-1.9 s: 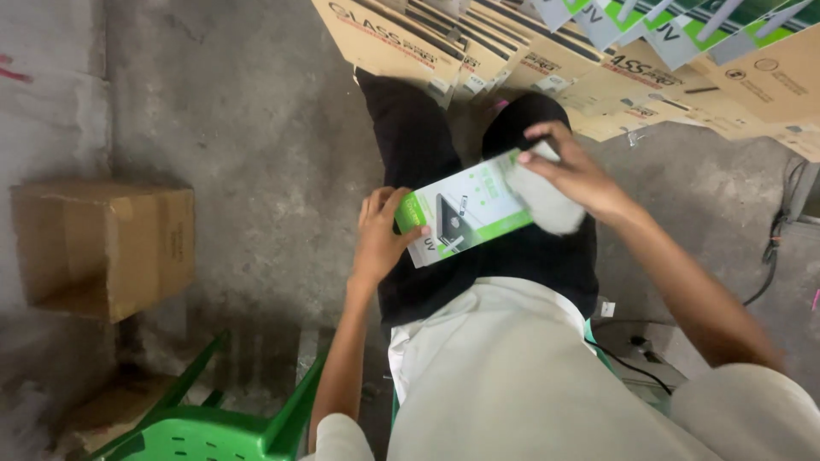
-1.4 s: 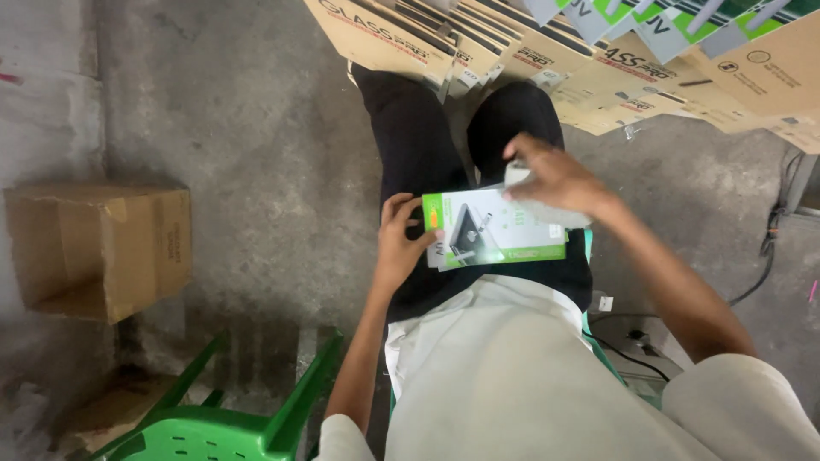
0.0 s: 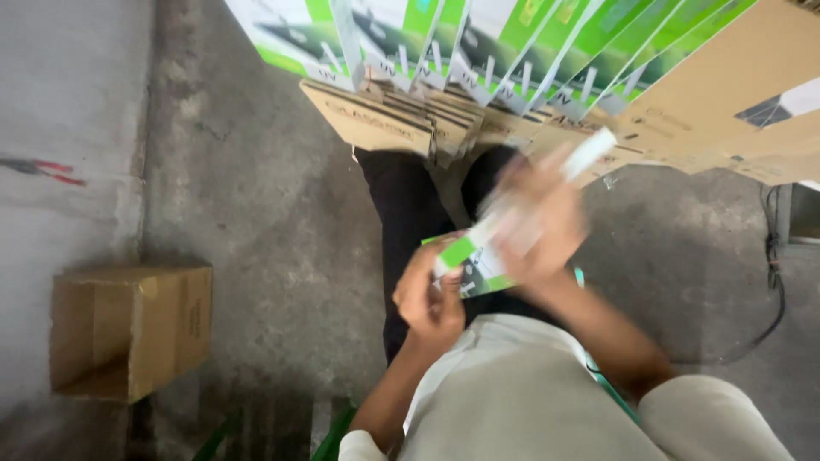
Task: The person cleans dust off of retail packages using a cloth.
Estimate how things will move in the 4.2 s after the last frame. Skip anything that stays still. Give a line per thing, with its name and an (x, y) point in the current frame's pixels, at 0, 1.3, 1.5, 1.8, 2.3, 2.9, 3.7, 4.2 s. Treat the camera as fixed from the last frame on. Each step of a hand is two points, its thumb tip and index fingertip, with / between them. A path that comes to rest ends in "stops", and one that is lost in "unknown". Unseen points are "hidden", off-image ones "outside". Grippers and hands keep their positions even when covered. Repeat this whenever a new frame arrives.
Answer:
white cleaning cloth: (516, 220) hidden hidden (483, 328) (503, 311) (544, 286) (524, 314) (473, 317)
green and white UV glass box with green handle: (519, 205) (485, 312) (482, 334) (484, 265) (485, 283) (503, 313) (495, 319) (473, 250)
left hand: (449, 265)/(439, 243) (453, 312)/(488, 274) (499, 304)/(512, 269) (452, 274)/(493, 238) (464, 332)/(477, 228) (509, 386)/(500, 286) (481, 361)/(496, 274) (435, 299)/(452, 251)
right hand: (503, 213)/(511, 185) (452, 302)/(490, 303) (468, 308)/(493, 303) (478, 318)/(496, 306) (491, 306)/(498, 296) (544, 281)/(533, 259) (522, 290)/(519, 268) (460, 309)/(475, 277)

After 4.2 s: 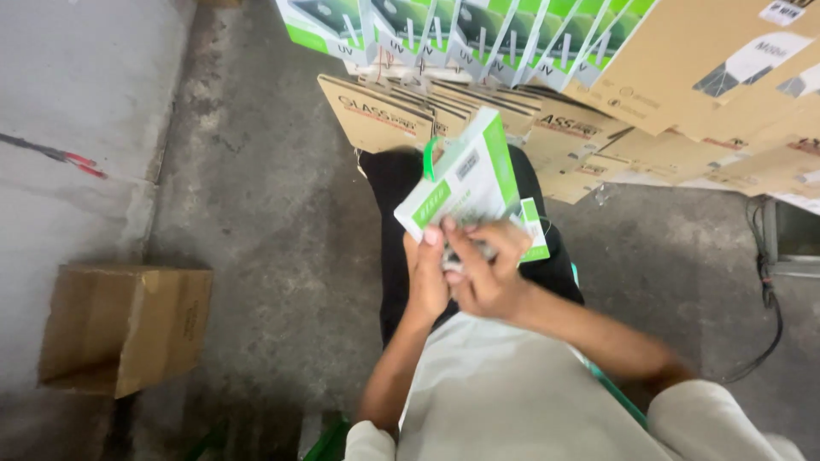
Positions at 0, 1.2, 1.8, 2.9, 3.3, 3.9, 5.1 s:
white cleaning cloth: (466, 254) (491, 171) (442, 302) (489, 225) (508, 200) (510, 174) (527, 236)
green and white UV glass box with green handle: (468, 199) (477, 247) (471, 252) (456, 264) (467, 288) (491, 274) (476, 256)
left hand: (432, 238)/(449, 206) (436, 199)/(476, 188) (429, 195)/(464, 195) (430, 209)/(428, 200) (469, 245)/(482, 217) (497, 276)/(477, 191) (526, 308)/(471, 205)
right hand: (455, 248)/(468, 214) (474, 187)/(471, 172) (457, 315)/(437, 307) (481, 230)/(488, 203) (500, 173)/(534, 163) (506, 166)/(507, 169) (511, 235)/(515, 222)

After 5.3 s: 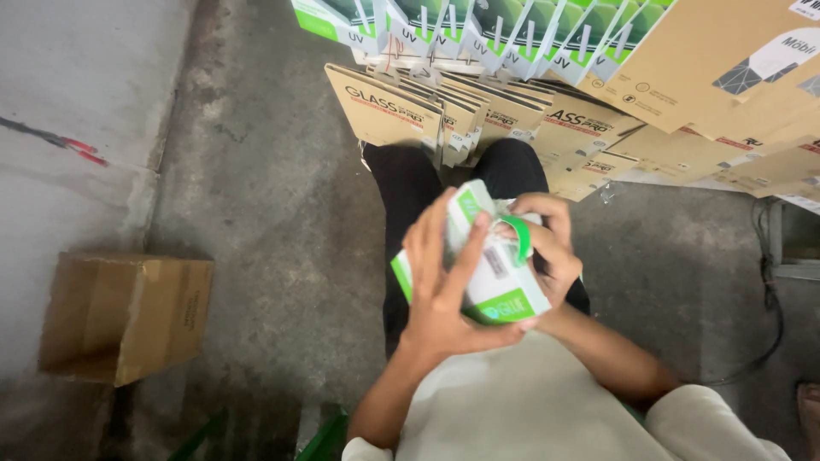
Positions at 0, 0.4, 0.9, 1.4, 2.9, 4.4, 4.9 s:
white cleaning cloth: (523, 224) (507, 227) (507, 218) (388, 179) (314, 145) (336, 83) (286, 63)
green and white UV glass box with green handle: (484, 262) (479, 263) (467, 250) (422, 279) (336, 213) (313, 140) (243, 88)
left hand: (533, 317)/(480, 215) (525, 312)/(475, 210) (507, 283)/(458, 196) (381, 203)/(415, 189) (274, 188)/(312, 160) (284, 119)/(284, 106) (247, 117)/(229, 82)
right hand: (494, 251)/(508, 230) (502, 245)/(500, 221) (503, 236)/(488, 224) (395, 209)/(378, 191) (314, 166)/(307, 150) (309, 83)/(317, 60) (269, 38)/(269, 37)

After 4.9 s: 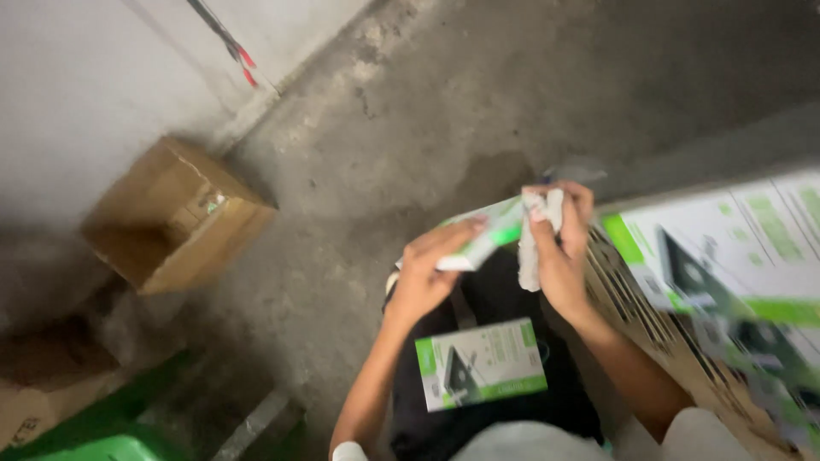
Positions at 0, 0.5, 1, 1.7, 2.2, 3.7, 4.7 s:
white cleaning cloth: (536, 233) (542, 188) (490, 294) hidden hidden hidden hidden
green and white UV glass box with green handle: (484, 237) (471, 146) (410, 145) hidden hidden hidden hidden
green and white UV glass box with thin loop: (480, 364) (480, 364) (431, 305) outside hidden hidden hidden
left hand: (465, 258)/(478, 226) (448, 173)/(457, 146) (388, 136)/(385, 123) unknown
right hand: (540, 208)/(533, 193) (535, 176)/(553, 159) (441, 293)/(435, 281) unknown

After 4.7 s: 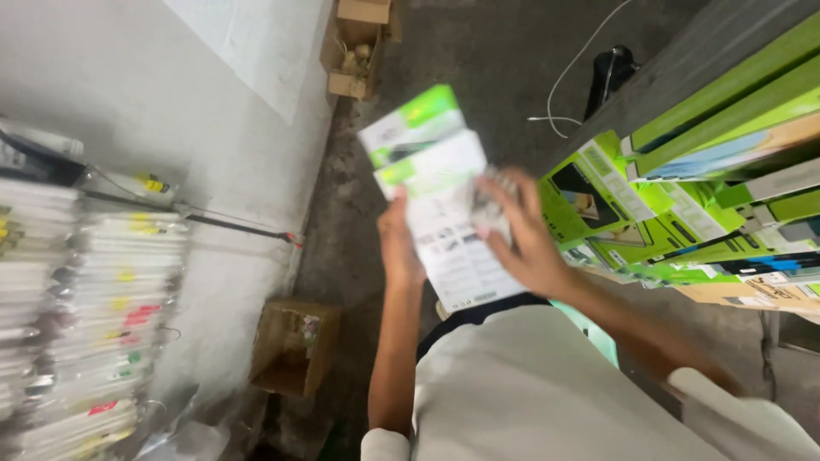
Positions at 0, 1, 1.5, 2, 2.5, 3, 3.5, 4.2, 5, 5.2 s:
white cleaning cloth: (491, 211) (545, 228) (513, 238) (491, 244) (538, 288) (574, 310) (583, 322) (559, 316) (590, 309) (565, 331)
green and white UV glass box with green handle: (451, 224) (528, 290) (517, 286) (493, 295) (536, 324) (568, 335) (559, 330) (537, 318) (556, 299) (541, 307)
green and white UV glass box with thin loop: (415, 133) (548, 208) (528, 205) (476, 228) (546, 286) (582, 307) (583, 325) (538, 314) (558, 358) (558, 358)
left hand: (399, 191)/(427, 185) (490, 234)/(511, 237) (478, 237)/(496, 244) (458, 254)/(475, 258) (513, 288)/(524, 290) (552, 305)/(559, 307) (542, 301)/(549, 305) (511, 304)/(518, 310) (533, 320)/(518, 301) (542, 313)/(515, 288)
right hand: (493, 228)/(487, 183) (538, 271)/(519, 243) (519, 268)/(514, 240) (491, 269)/(499, 238) (542, 307)/(546, 291) (569, 317)/(582, 304) (554, 327)/(550, 320) (551, 326)/(560, 311) (581, 317)/(582, 306) (565, 339)/(568, 319)

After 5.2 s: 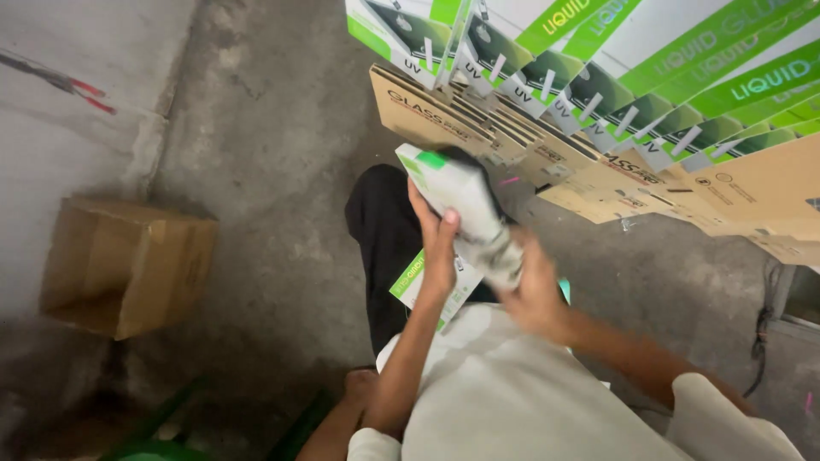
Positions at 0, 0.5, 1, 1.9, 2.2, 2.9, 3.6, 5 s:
white cleaning cloth: (497, 256) (490, 252) (465, 256) (499, 178) (429, 305) (510, 168) (464, 262) (449, 259)
green and white UV glass box with green handle: (455, 205) (464, 220) (450, 210) (482, 252) (462, 228) (478, 231) (426, 201) (449, 241)
left hand: (450, 212)/(417, 172) (438, 221)/(479, 208) (395, 185)/(457, 166) (467, 207)/(497, 202) (435, 188)/(478, 190) (448, 211)/(486, 189) (438, 246)/(409, 170) (437, 221)/(452, 190)
right hand: (496, 272)/(505, 235) (489, 256)/(490, 240) (450, 276)/(444, 246) (498, 185)/(515, 162) (431, 331)/(421, 306) (486, 187)/(495, 162) (460, 258)/(466, 228) (437, 269)/(450, 230)

